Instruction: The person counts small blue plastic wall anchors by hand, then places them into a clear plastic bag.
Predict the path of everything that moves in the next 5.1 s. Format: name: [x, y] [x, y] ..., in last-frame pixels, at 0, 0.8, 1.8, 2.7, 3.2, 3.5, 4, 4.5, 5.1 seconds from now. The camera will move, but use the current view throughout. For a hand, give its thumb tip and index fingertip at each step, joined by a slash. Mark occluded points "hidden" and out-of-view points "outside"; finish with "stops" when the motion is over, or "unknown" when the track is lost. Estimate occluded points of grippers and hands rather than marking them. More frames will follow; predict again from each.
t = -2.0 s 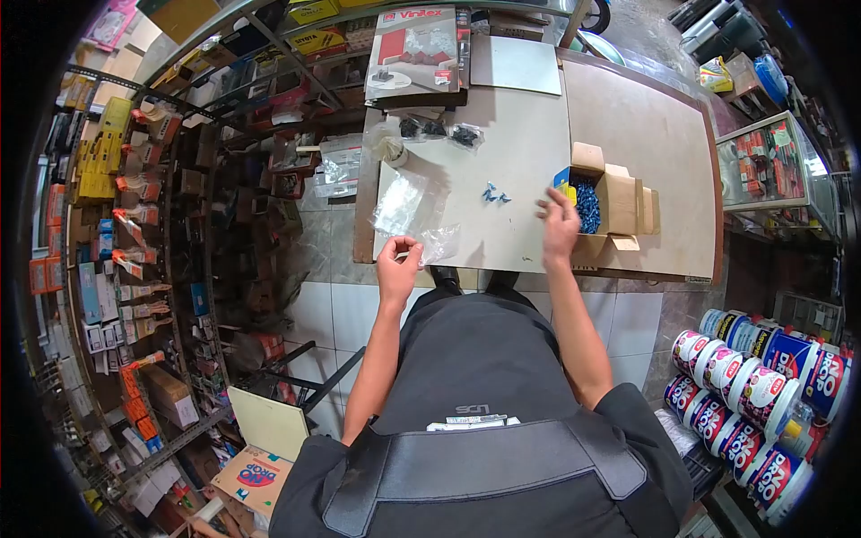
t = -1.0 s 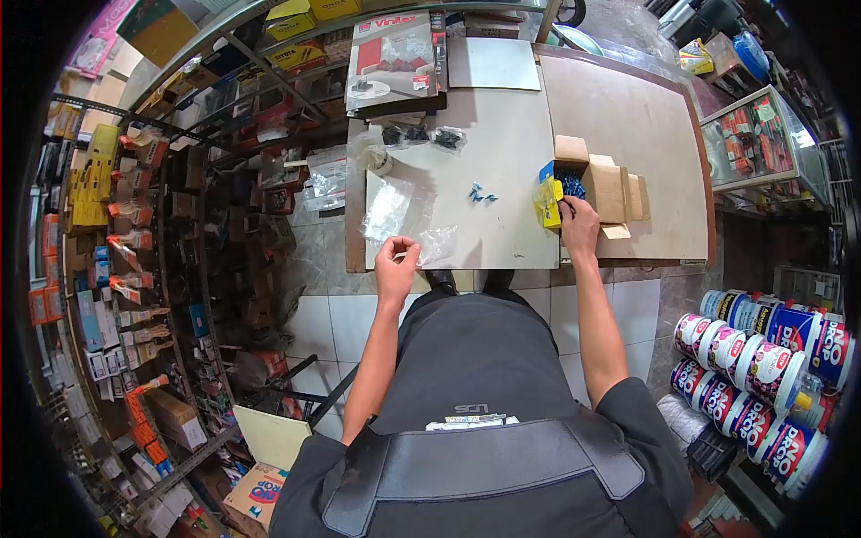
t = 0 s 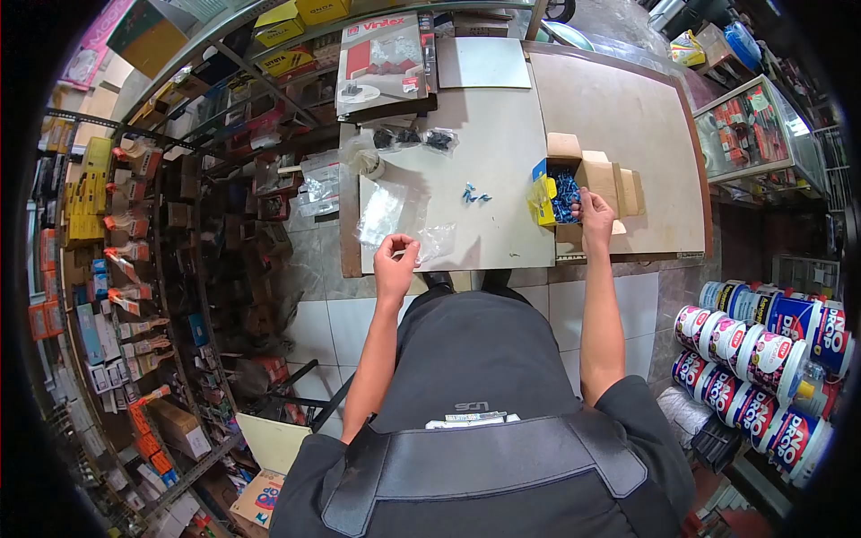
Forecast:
small clear plastic bag: [435, 242] [436, 241] [427, 244] [425, 245] [424, 244] [422, 245] [417, 248] [428, 246] [431, 246]
bunch of blue wall anchors: [577, 204] [577, 199] [513, 208] [508, 204] [503, 204] [500, 211] [485, 194] hidden hidden
right hand: [583, 190]/[576, 192] [586, 191]/[581, 186] [518, 215]/[507, 194] [520, 199]/[504, 195] [515, 206]/[502, 193] [504, 209]/[498, 200] [537, 191]/[533, 178] [563, 203]/[562, 186] [564, 190]/[565, 184]

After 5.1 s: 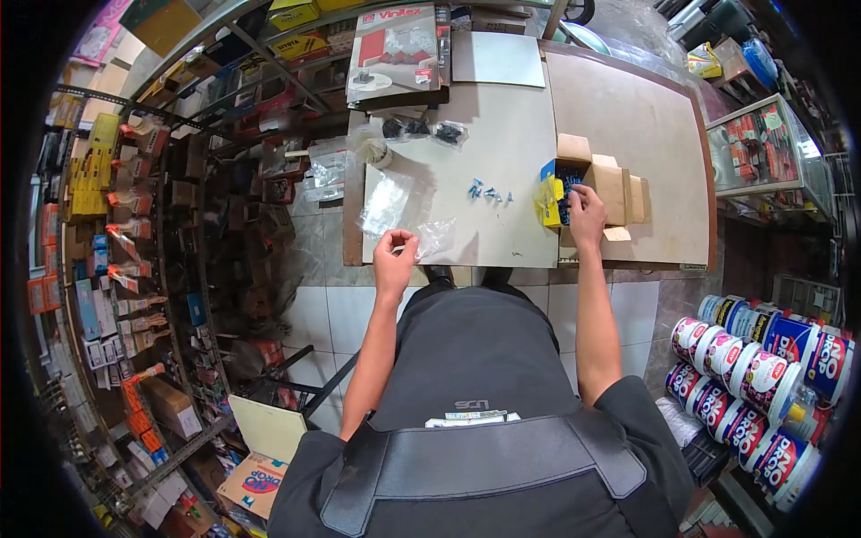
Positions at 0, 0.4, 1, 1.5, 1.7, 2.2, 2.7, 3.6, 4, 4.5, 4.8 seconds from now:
small clear plastic bag: [434, 240] [435, 240] [434, 243] [430, 245] [430, 245] [429, 245] [426, 244] [421, 225] [423, 225] [427, 235] [426, 237]
bunch of blue wall anchors: [572, 194] [577, 197] [556, 200] [526, 231] [522, 235] [510, 228] [497, 228] [496, 229] [495, 213] [489, 200] hidden
right hand: [571, 193]/[573, 187] [576, 190]/[577, 183] [566, 202]/[555, 186] [531, 229]/[520, 217] [526, 235]/[517, 223] [510, 219]/[506, 207] [497, 217]/[490, 201] [498, 220]/[488, 222] [507, 205]/[490, 205] [506, 196]/[490, 201] [541, 192]/[530, 183]

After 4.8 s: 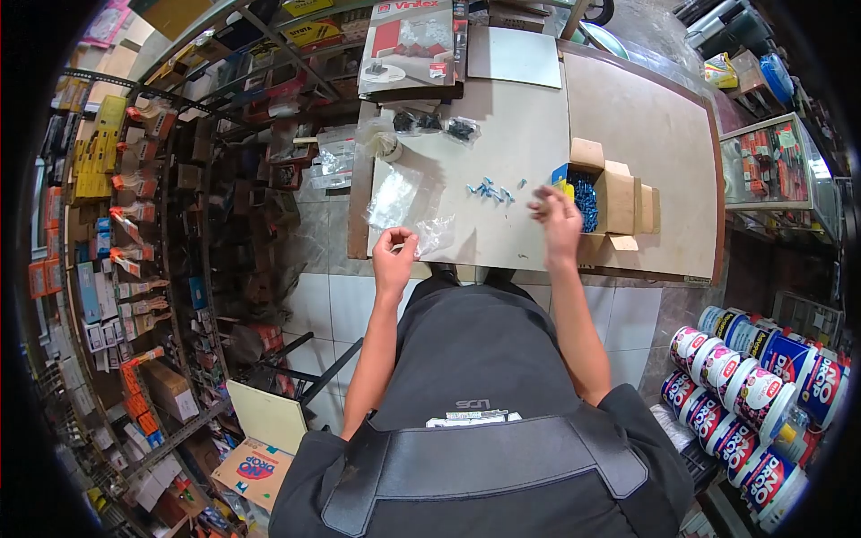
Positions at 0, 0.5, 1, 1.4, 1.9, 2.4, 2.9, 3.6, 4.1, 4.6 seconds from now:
bunch of blue wall anchors: hidden hidden [579, 215] [595, 208] [570, 203] [504, 203] hidden hidden hidden hidden
left hand: [415, 236]/[412, 235] [425, 235]/[421, 233] [425, 235]/[421, 232] [423, 237]/[419, 235] [417, 243]/[413, 240] [404, 250]/[401, 247] stops
right hand: [551, 197]/[541, 187] [581, 218]/[581, 198] [578, 219]/[580, 211] [600, 200]/[597, 193] [581, 201]/[574, 197] [503, 205]/[501, 205] [579, 193]/[577, 180] [573, 215]/[579, 209] [573, 217]/[579, 200] [575, 212]/[579, 210]

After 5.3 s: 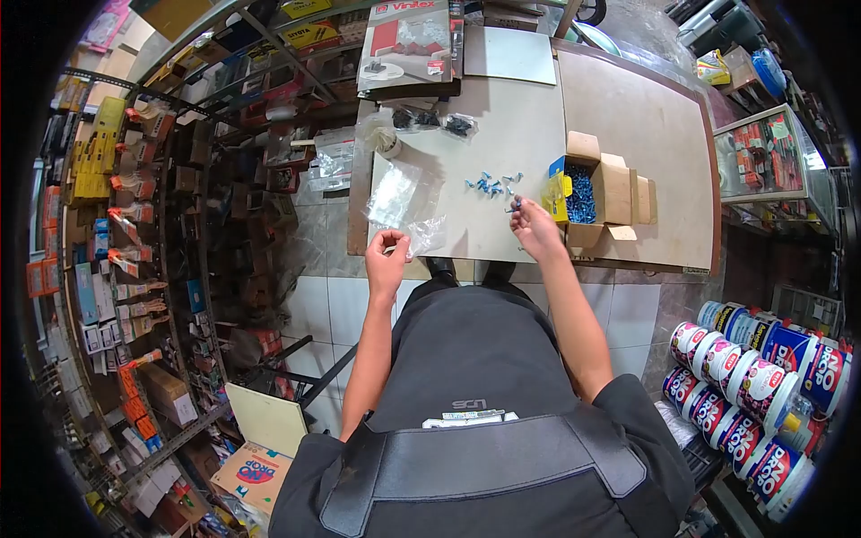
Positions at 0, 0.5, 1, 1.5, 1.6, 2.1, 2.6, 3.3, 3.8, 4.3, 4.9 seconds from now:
bunch of blue wall anchors: hidden hidden hidden hidden hidden [571, 200] [589, 195] [498, 194] [505, 195] stops
right hand: [523, 200]/[517, 197] [510, 188]/[506, 188] [546, 186]/[541, 179] [572, 206]/[574, 190] [571, 206]/[573, 191] [570, 207]/[574, 198] [597, 189]/[588, 186] [504, 194]/[502, 190] [585, 190]/[586, 175] [575, 209]/[575, 194] [573, 205]/[574, 193]

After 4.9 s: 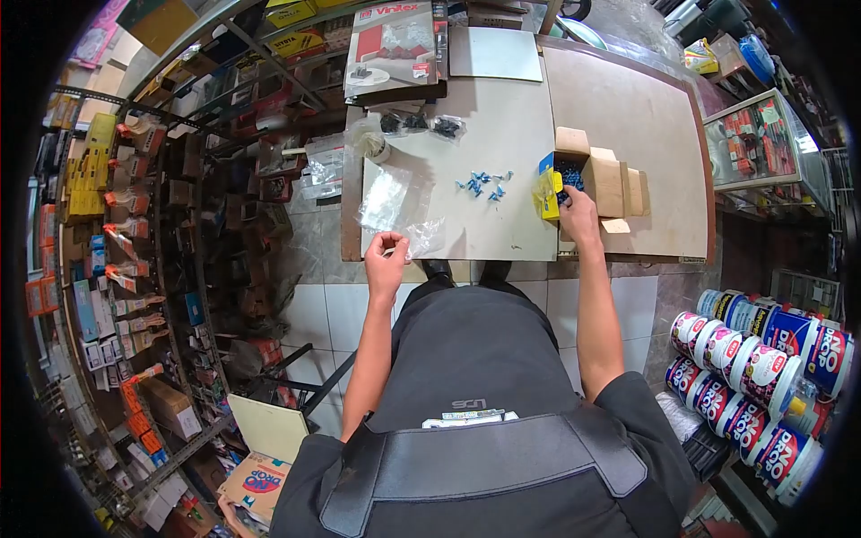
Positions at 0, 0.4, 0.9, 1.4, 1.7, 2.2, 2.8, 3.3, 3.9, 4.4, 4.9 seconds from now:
bunch of blue wall anchors: [562, 195] [563, 196] [535, 198] [494, 199] hidden hidden hidden hidden hidden hidden hidden
bunch of blue wall anchors: hidden hidden hidden hidden hidden hidden [567, 195] [572, 199] [530, 202] [497, 198] hidden
right hand: [565, 200]/[565, 189] [563, 199]/[564, 195] [538, 199]/[535, 197] [493, 204]/[496, 204] [505, 200]/[503, 198] [568, 189]/[571, 170] [561, 196]/[565, 193] [578, 186]/[575, 186] [545, 202]/[530, 190] [509, 191]/[498, 192] [571, 183]/[572, 165]

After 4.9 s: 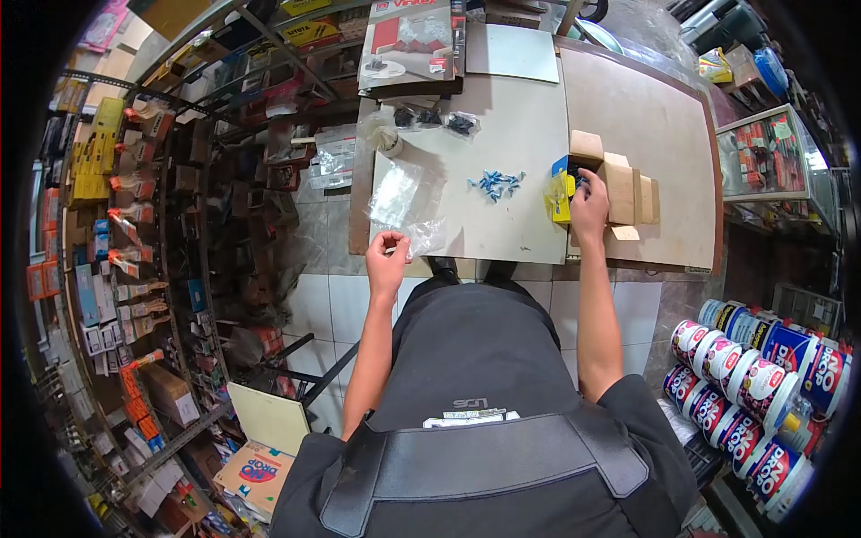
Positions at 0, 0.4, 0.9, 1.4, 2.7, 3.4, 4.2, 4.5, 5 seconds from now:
bunch of blue wall anchors: hidden hidden [581, 195] [577, 202] [512, 201] hidden hidden hidden hidden
bunch of blue wall anchors: hidden hidden hidden hidden hidden hidden [591, 198] [589, 198] [513, 206]
right hand: [584, 188]/[586, 170] [576, 202]/[577, 188] [583, 195]/[585, 191] [578, 204]/[580, 193] [513, 200]/[511, 204] [581, 184]/[585, 172] [591, 191]/[590, 192] [598, 191]/[587, 185] [524, 198]/[512, 198]

